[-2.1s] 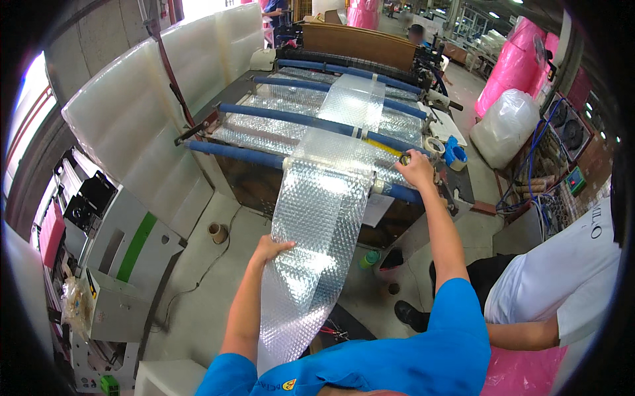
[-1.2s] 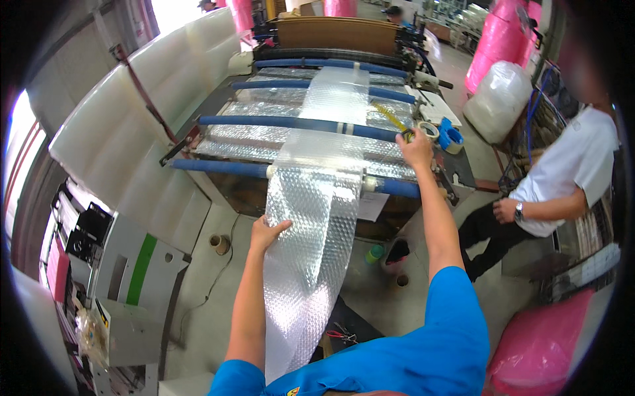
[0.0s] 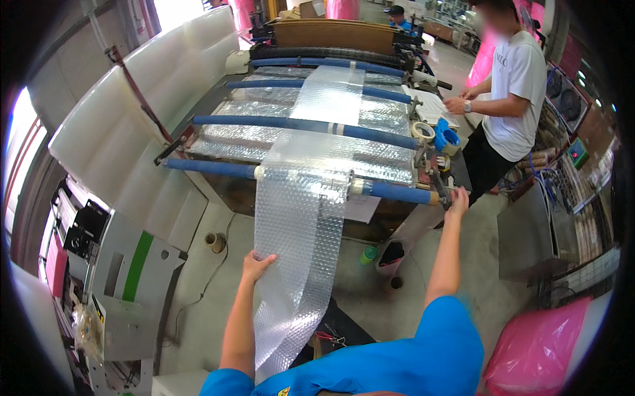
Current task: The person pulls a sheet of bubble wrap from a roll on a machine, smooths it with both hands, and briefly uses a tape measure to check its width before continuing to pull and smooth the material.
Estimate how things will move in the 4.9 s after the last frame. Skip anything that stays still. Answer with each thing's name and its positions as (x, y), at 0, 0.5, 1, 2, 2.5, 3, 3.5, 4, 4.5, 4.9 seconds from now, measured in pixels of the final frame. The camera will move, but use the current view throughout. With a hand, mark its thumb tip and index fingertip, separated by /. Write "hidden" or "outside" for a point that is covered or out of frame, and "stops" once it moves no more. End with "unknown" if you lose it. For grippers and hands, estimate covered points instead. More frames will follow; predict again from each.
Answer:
clear bubble wrap sheet: (298, 238) (290, 251) (295, 247) (302, 230) (298, 239) (283, 263) (291, 247) (296, 237) stops
yellow-bladed tape measure: (449, 187) (444, 170) stops
left hand: (276, 257)/(263, 256) (264, 291)/(244, 282) (270, 288)/(255, 281) (280, 211)/(263, 205) (274, 283)/(259, 276) (239, 301)/(231, 300) (249, 292)/(245, 297) (258, 287)/(255, 291) (260, 273)/(257, 277) (261, 226)/(255, 228)
right hand: (459, 192)/(459, 190) (307, 298)/(304, 304) (314, 288)/(312, 296) (330, 213)/(324, 222) (313, 279)/(313, 280) (307, 318)/(308, 327) (310, 309)/(313, 314) (314, 298)/(316, 303) (317, 284)/(317, 290) (324, 233)/(323, 240)

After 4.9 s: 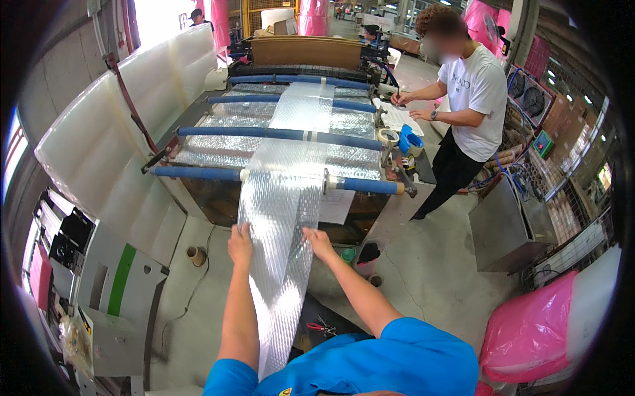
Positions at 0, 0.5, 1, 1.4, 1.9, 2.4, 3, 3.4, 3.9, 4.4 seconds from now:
clear bubble wrap sheet: (281, 236) (278, 237) (273, 245) (281, 239) (283, 235) (284, 236) (282, 233) (277, 236) (271, 233) (264, 230)
left hand: (247, 225)/(241, 228) (257, 281)/(241, 278) (239, 283)/(232, 285) (250, 279)/(241, 280) (255, 277)/(247, 280) (257, 277)/(249, 282) (260, 222)/(241, 218) (257, 276)/(236, 271) (228, 267)/(226, 268) (234, 273)/(230, 271)
right hand: (306, 230)/(305, 237) (295, 296)/(295, 298) (293, 304)/(296, 311) (299, 294)/(300, 297) (301, 292)/(303, 298) (303, 291)/(305, 297) (309, 234)/(307, 240) (296, 292)/(297, 297) (289, 294)/(290, 299) (287, 293)/(289, 299)

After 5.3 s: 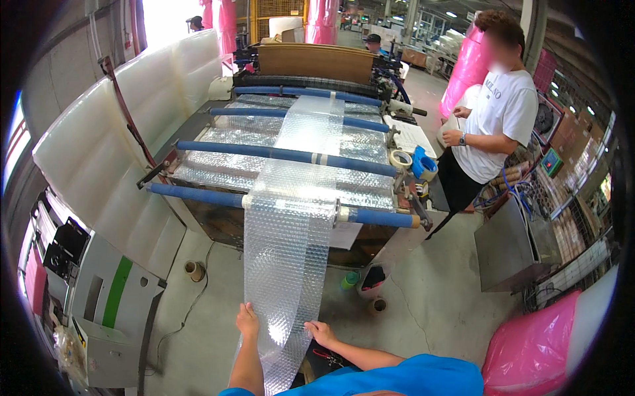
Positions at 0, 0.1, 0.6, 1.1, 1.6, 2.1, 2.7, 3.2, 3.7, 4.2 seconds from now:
clear bubble wrap sheet: (288, 259) (287, 259) (285, 264) (282, 268) (270, 259) (279, 256) (285, 262) (283, 260) (281, 264) (274, 281)
left hand: (249, 302)/(248, 307) (250, 296)/(249, 301) (251, 249)/(241, 254) (251, 308)/(233, 305) (243, 301)/(230, 298) (250, 306)/(234, 303) (258, 304)/(248, 304) (254, 280)/(247, 285) (261, 253)/(245, 249) (244, 328)/(224, 324)
right hand: (307, 322)/(307, 327) (309, 316)/(309, 322) (313, 264)/(311, 266) unknown

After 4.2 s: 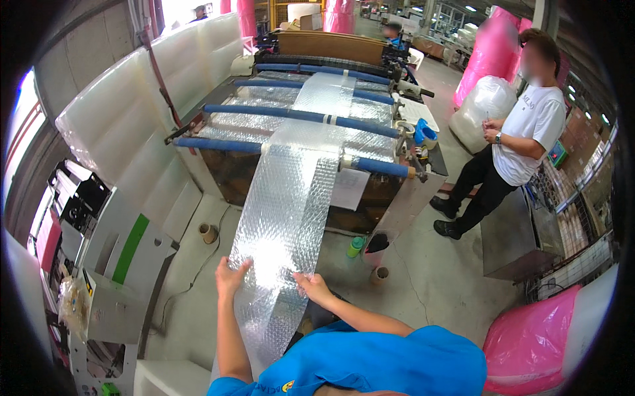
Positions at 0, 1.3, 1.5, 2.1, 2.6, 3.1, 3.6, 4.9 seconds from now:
clear bubble wrap sheet: (284, 220) (293, 212) (295, 212) (300, 203) (294, 207) (276, 226) (286, 216) (294, 209)
left hand: (252, 262)/(233, 260) (260, 261)/(250, 266) (262, 262)/(253, 267) (273, 216)/(263, 219) (274, 234)/(254, 235) (238, 270)/(224, 269) (239, 267)/(235, 268) (257, 242)/(257, 247)
right hand: (296, 276)/(297, 283) (306, 270)/(310, 277) (307, 271)/(312, 277) (318, 224)/(318, 233) (316, 236)/(315, 242) (299, 276)/(298, 284) (301, 276)/(303, 286) (316, 245)/(316, 255)

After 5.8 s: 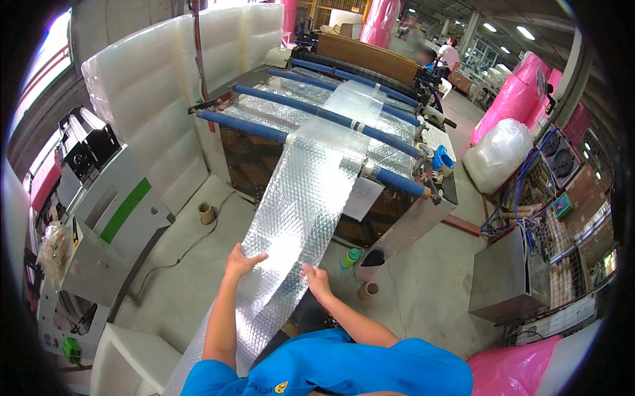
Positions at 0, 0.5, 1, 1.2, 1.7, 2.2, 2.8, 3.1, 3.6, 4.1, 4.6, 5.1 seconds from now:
clear bubble wrap sheet: (296, 213) (297, 214) (301, 211) (304, 208) (306, 207) (309, 202) (300, 207) (293, 214) (300, 210) (304, 210) (304, 209) (308, 207)
left hand: (264, 257)/(243, 247) (256, 257)/(241, 252) (252, 253)/(243, 257) (255, 252)/(246, 257) (257, 258)/(248, 261) (276, 212)/(266, 214) (266, 246)/(249, 243) (243, 231)/(230, 232) (258, 242)/(249, 243) (265, 242)/(254, 247) (264, 243)/(254, 248) (279, 207)/(269, 212)
right hand: (306, 264)/(305, 272) (307, 266)/(309, 274) (308, 268)/(307, 275) (309, 265)/(310, 272) (308, 268)/(308, 276) (330, 219)/(329, 227) (306, 250)/(309, 256) (299, 267)/(295, 281) (304, 266)/(303, 275) (306, 266)/(306, 267) (306, 267)/(306, 270) (325, 230)/(322, 237)

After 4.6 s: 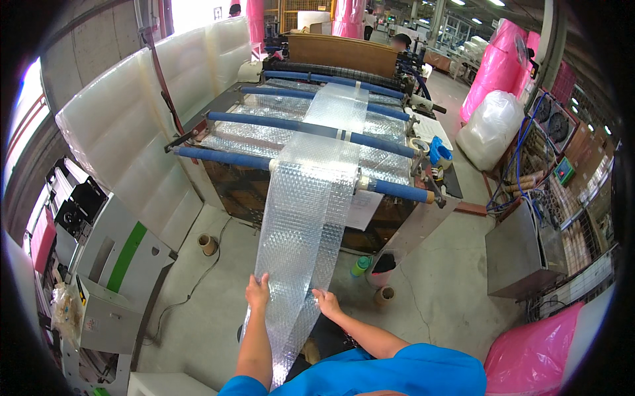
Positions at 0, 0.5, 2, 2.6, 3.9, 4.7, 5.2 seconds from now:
clear bubble wrap sheet: (302, 233) (305, 231) (293, 241) (301, 233) (307, 228) (284, 254) (294, 240)
left hand: (267, 276)/(258, 281) (275, 237)/(266, 243) (257, 285)/(244, 282) (272, 282)/(256, 281) (286, 252)/(267, 239) (227, 283)/(225, 285) (234, 283)/(237, 286)
right hand: (314, 291)/(315, 293) (327, 252)/(325, 259) (311, 308)/(312, 316) (314, 299)/(316, 307) (328, 250)/(327, 254) (311, 294)/(310, 300) (311, 296)/(313, 304)

